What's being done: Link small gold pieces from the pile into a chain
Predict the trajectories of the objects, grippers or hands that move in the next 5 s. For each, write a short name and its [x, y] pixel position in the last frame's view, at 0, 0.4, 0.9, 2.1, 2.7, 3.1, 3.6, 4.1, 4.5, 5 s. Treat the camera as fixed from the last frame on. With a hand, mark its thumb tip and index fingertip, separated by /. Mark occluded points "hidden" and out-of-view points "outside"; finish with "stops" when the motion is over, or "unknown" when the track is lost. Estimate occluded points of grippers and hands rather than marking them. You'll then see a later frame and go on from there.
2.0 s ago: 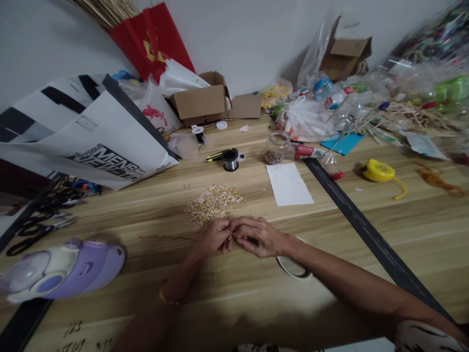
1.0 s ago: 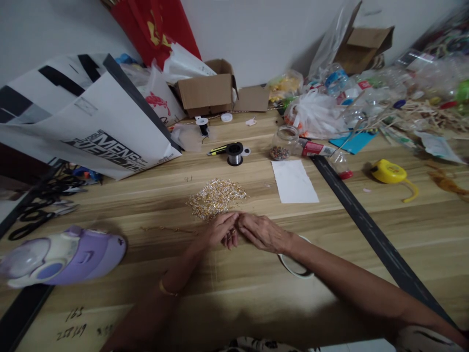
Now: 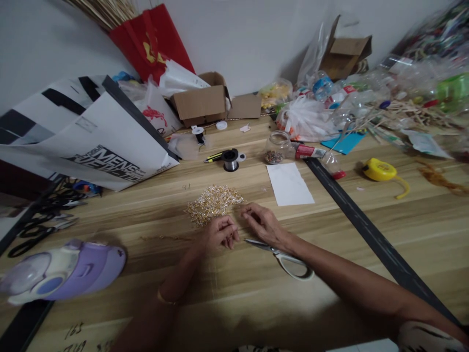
thin gold chain: [188, 240] [186, 240] [187, 240] [187, 240] [187, 240] [187, 240] [216, 245] [205, 245] [201, 245] [201, 242]
left hand: [240, 227]/[236, 234] [241, 224]/[235, 231] [242, 223]/[237, 231] [241, 222]/[235, 225] [240, 223]/[236, 227] [238, 225]/[235, 227] [213, 244]/[218, 241] [190, 248]/[197, 238] [188, 246]/[193, 244] [184, 248]/[185, 250]
right hand: [245, 216]/[243, 218] [250, 211]/[248, 208] [241, 230]/[236, 219] [234, 230]/[239, 230] [236, 231]/[241, 232] [238, 230]/[241, 232] [240, 229]/[243, 229] [239, 229]/[243, 229] [238, 229]/[242, 229] [237, 225]/[242, 227]

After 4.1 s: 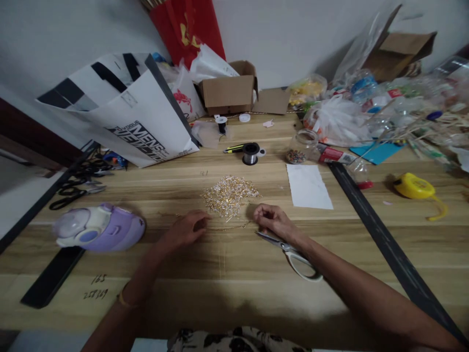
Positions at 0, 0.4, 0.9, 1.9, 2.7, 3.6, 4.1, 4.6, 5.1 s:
left hand: [204, 229]/[211, 222] [203, 227]/[206, 226] [199, 228]/[199, 231] [240, 203]/[240, 208] [245, 198]/[244, 199] [250, 200]/[247, 200] [247, 197]/[246, 198] [252, 204]/[248, 203] [253, 207]/[249, 206]
right hand: [254, 220]/[257, 221] [253, 220]/[257, 220] [253, 216]/[257, 219] [253, 228]/[252, 230] [253, 226]/[252, 228] [255, 226]/[253, 227] [255, 226]/[254, 227] [254, 224]/[255, 226] [254, 221]/[256, 222]

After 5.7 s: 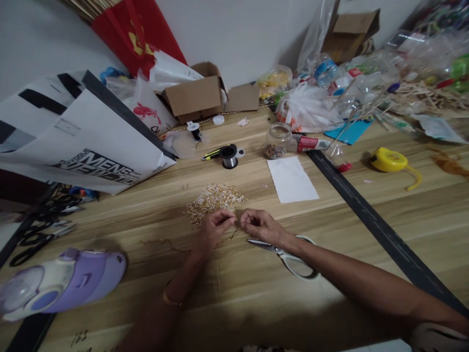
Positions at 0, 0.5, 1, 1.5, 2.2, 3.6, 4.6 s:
left hand: [237, 221]/[234, 220] [238, 222]/[236, 222] [240, 224]/[236, 222] [240, 223]/[236, 223] [236, 218]/[235, 222] [243, 227]/[241, 228] [237, 224]/[234, 227]

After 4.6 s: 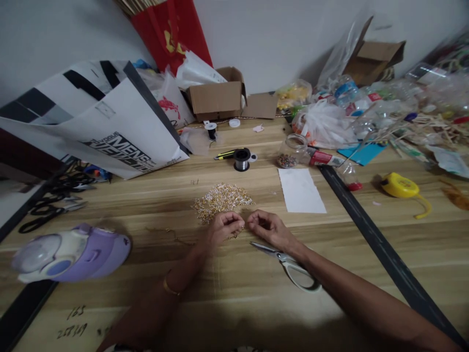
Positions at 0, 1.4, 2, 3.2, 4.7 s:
left hand: [247, 224]/[243, 227] [248, 233]/[246, 235] [250, 233]/[246, 237] [245, 223]/[239, 227] [246, 227]/[241, 228]
right hand: [248, 225]/[250, 227] [251, 227]/[249, 231] [253, 224]/[251, 216] [246, 236]/[243, 220] [251, 240]/[250, 241]

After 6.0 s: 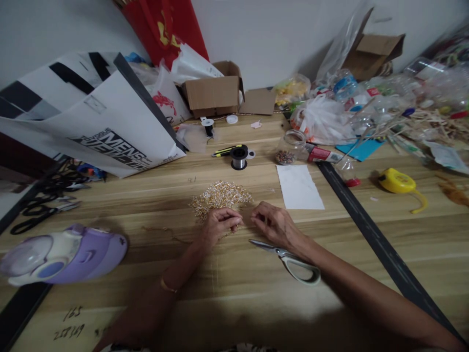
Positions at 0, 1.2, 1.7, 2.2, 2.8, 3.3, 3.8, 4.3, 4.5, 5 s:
left hand: [242, 220]/[241, 221] [246, 223]/[241, 224] [247, 227]/[244, 227] [248, 228]/[244, 227] [247, 223]/[242, 224] stops
right hand: [254, 219]/[253, 221] [254, 224]/[251, 222] [249, 224]/[247, 226] [250, 225]/[249, 228] [250, 227]/[249, 230] [249, 231]/[249, 233] [246, 225]/[246, 221] [248, 224]/[248, 226] stops

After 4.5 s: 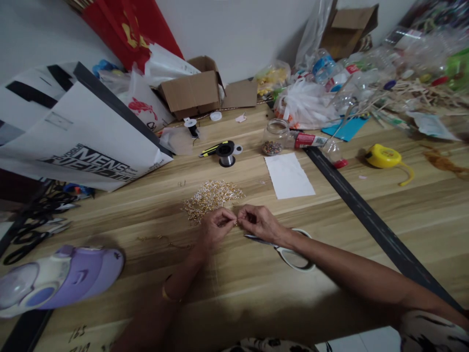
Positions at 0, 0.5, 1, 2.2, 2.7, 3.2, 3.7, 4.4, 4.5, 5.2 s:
left hand: [237, 221]/[235, 223] [237, 220]/[235, 222] [235, 219]/[235, 222] [232, 213]/[230, 214] [233, 213]/[229, 216] [237, 220]/[233, 220] [239, 222]/[235, 223] [239, 227]/[234, 223] stops

